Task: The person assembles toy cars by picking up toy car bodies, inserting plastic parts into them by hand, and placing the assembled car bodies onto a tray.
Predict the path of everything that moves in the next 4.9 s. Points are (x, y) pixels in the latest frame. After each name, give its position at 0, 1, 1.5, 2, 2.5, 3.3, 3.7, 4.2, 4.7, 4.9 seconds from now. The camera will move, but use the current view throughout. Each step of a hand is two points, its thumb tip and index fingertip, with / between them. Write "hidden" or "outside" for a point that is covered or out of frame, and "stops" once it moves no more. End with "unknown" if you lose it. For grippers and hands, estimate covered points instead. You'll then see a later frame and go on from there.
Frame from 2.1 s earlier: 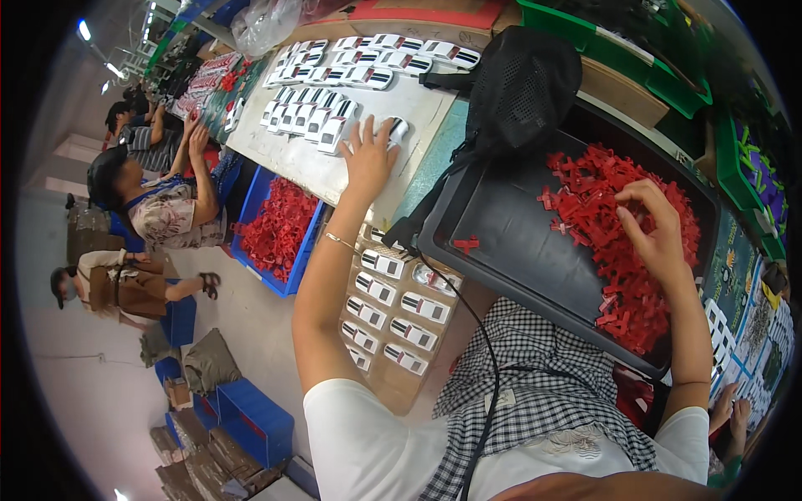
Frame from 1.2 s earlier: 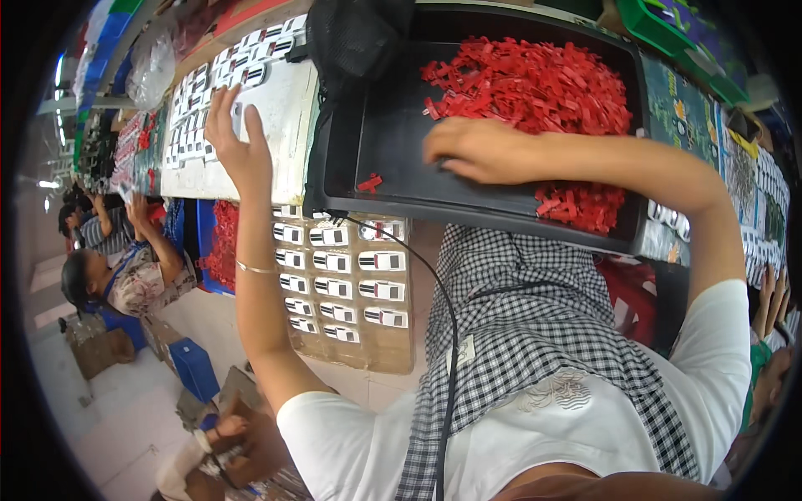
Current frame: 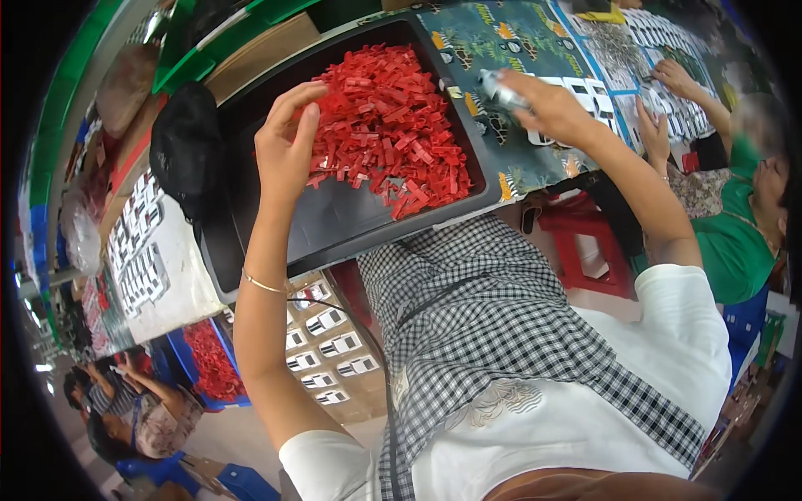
white toy car body: (504, 91) (237, 136) (243, 137) (259, 127) (286, 124) (291, 121) (300, 122) (300, 124) (271, 131) (150, 217)
red cross-shaped plastic part: hidden hidden (319, 192) (272, 134) (281, 116) (284, 104) (296, 105) (297, 108) (272, 117) hidden
left hand: (312, 111)/(319, 94) (200, 117)/(232, 96) (207, 114)/(241, 97) (220, 107)/(255, 90) (254, 98)/(284, 84) (283, 101)/(291, 87) (293, 105)/(292, 100) (292, 111)/(287, 105) (262, 124)/(251, 111) (163, 217)/(140, 203)
right hand: (517, 108)/(503, 74) (333, 163)/(320, 163) (330, 182)/(320, 182) (287, 125)/(279, 122) (301, 111)/(290, 108) (299, 108)/(287, 100) (293, 101)/(285, 72) (295, 105)/(291, 80) (278, 105)/(269, 74) (335, 63)/(313, 28)

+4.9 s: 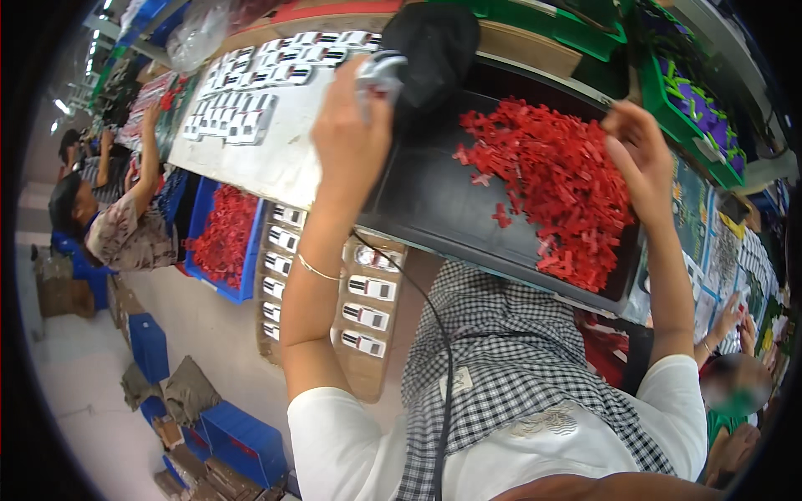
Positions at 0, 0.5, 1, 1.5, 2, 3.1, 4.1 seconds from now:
white toy car body: (380, 80) (277, 113) (269, 118) (261, 123) stops
white toy car body: hidden hidden (662, 258) (636, 224) (639, 206) (487, 102) (524, 143)
red cross-shaped plastic part: (501, 215) (501, 215) (501, 215) (501, 215) (501, 215) (500, 217) (523, 147)
left hand: (376, 92)/(369, 59) (287, 127)/(272, 108) (271, 83)/(255, 71) (553, 156)/(578, 141) (548, 142)/(562, 134) (471, 69)/(480, 66) (523, 112)/(524, 112)
right hand: (612, 144)/(616, 108) (656, 260)/(665, 240) (645, 278)/(661, 254) (662, 258)/(670, 239) (630, 227)/(642, 207) (509, 216)/(496, 205) (539, 169)/(526, 157)

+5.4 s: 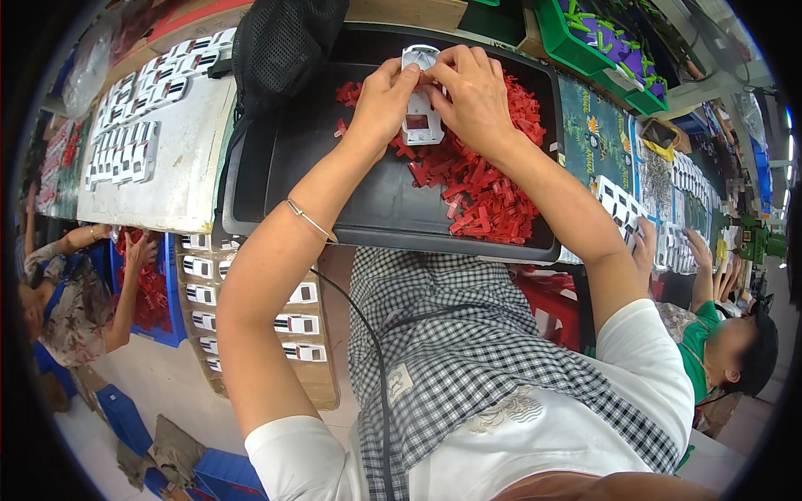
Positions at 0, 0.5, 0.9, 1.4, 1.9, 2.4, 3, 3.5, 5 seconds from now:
white toy car body: (421, 95) (424, 100) (421, 103) (416, 102) (168, 116) (190, 140) (153, 142) stops
white toy car body: hidden hidden hidden hidden hidden hidden hidden (583, 184) (403, 67)
left hand: (415, 66)/(419, 68) (426, 82)/(422, 72) (426, 90)/(420, 78) (419, 88)/(416, 76) (176, 138)/(164, 114) (203, 149)/(191, 128) (166, 141)/(147, 132) (266, 92)/(271, 61) (390, 38)/(411, 49)
right hand: (432, 89)/(431, 78) (435, 79)/(436, 51) (430, 83)/(432, 57) (423, 83)/(427, 59) (577, 148)/(583, 129) (583, 196)/(583, 180) (584, 205)/(591, 183) (595, 203)/(600, 188) (418, 185)/(423, 174)

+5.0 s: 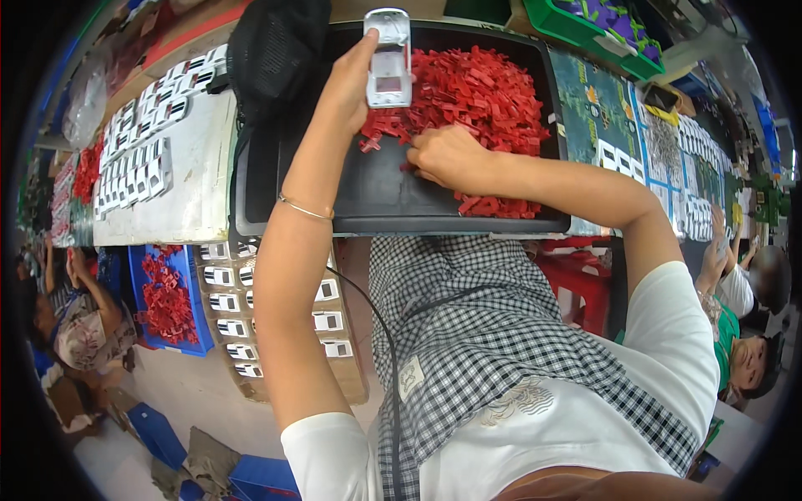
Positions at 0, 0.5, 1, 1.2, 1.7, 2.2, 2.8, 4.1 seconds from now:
white toy car body: (388, 59) (409, 74) (412, 76) (416, 78) (412, 79) (420, 87) (422, 88) (158, 161)
red cross-shaped plastic part: (409, 165) (401, 70) (411, 69) (414, 70) (414, 64) (419, 72) (421, 73) hidden
left hand: (370, 33)/(394, 41) (387, 47)/(406, 50) (402, 50)/(419, 55) (404, 51)/(420, 57) (411, 62)/(421, 60) (421, 72)/(426, 73) (422, 71)/(419, 73) (177, 161)/(152, 148)
right hand: (419, 171)/(423, 160) (417, 76)/(418, 67) (424, 77)/(425, 66) (424, 77)/(426, 66) (427, 65)/(425, 35) (425, 67)/(419, 39) (422, 69)/(416, 41) (430, 55)/(421, 32)

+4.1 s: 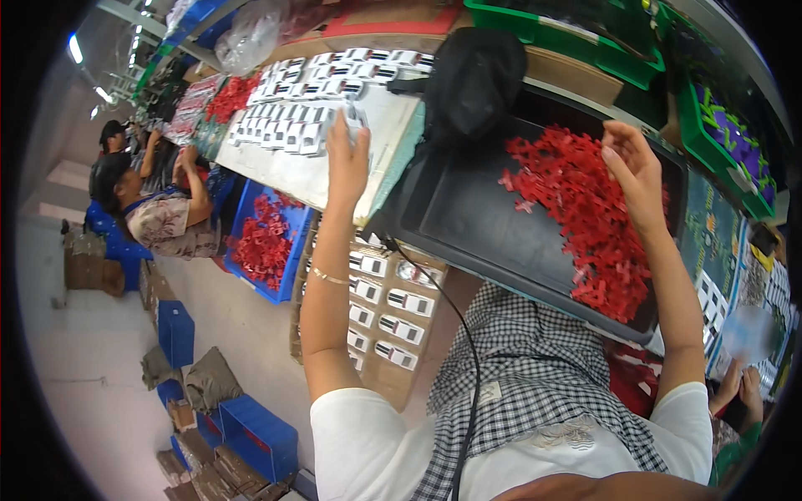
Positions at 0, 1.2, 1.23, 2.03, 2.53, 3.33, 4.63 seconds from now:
white toy car body: hidden (677, 284) (675, 286) (659, 271) (550, 118) (560, 150) (568, 152)
red cross-shaped plastic part: hidden hidden hidden hidden (560, 213) (563, 145) (572, 144)
left hand: (363, 132)/(343, 109) (511, 158)/(527, 134) (527, 171)/(546, 149) (643, 252)/(678, 234) (550, 113)/(553, 117) (560, 133)/(564, 135) (567, 133)/(572, 132)
right hand: (605, 151)/(603, 127) (669, 300)/(684, 277) (667, 302)/(681, 277) (674, 236)/(660, 214) (573, 215)/(570, 204) (576, 156)/(580, 152) (576, 149)/(583, 129)

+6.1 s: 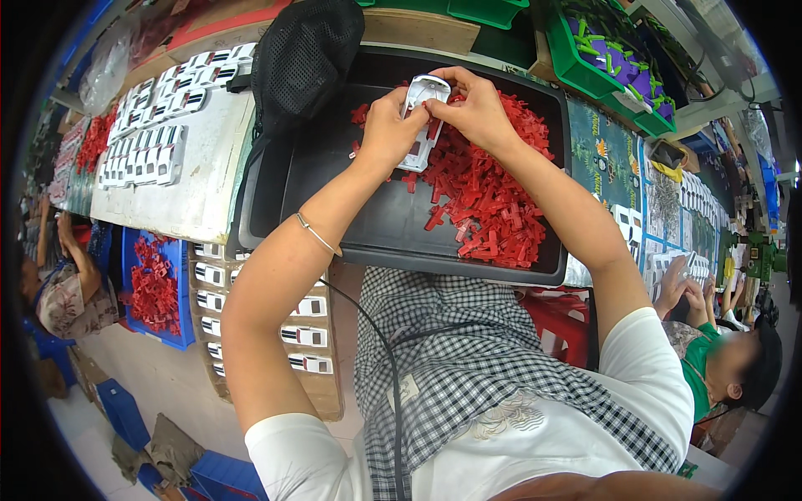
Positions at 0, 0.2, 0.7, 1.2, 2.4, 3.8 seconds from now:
white toy car body: (421, 123) (422, 122) (421, 118) (192, 111) hidden hidden
left hand: (427, 108)/(425, 105) (426, 109)/(424, 103) (422, 106)/(419, 101) (194, 123)/(181, 107) (202, 91)/(212, 53) unknown
right hand: (427, 104)/(431, 78) (428, 104)/(430, 79) (423, 100)/(428, 76) (434, 93)/(433, 67) (707, 318)/(746, 78) (614, 210)/(646, 176)

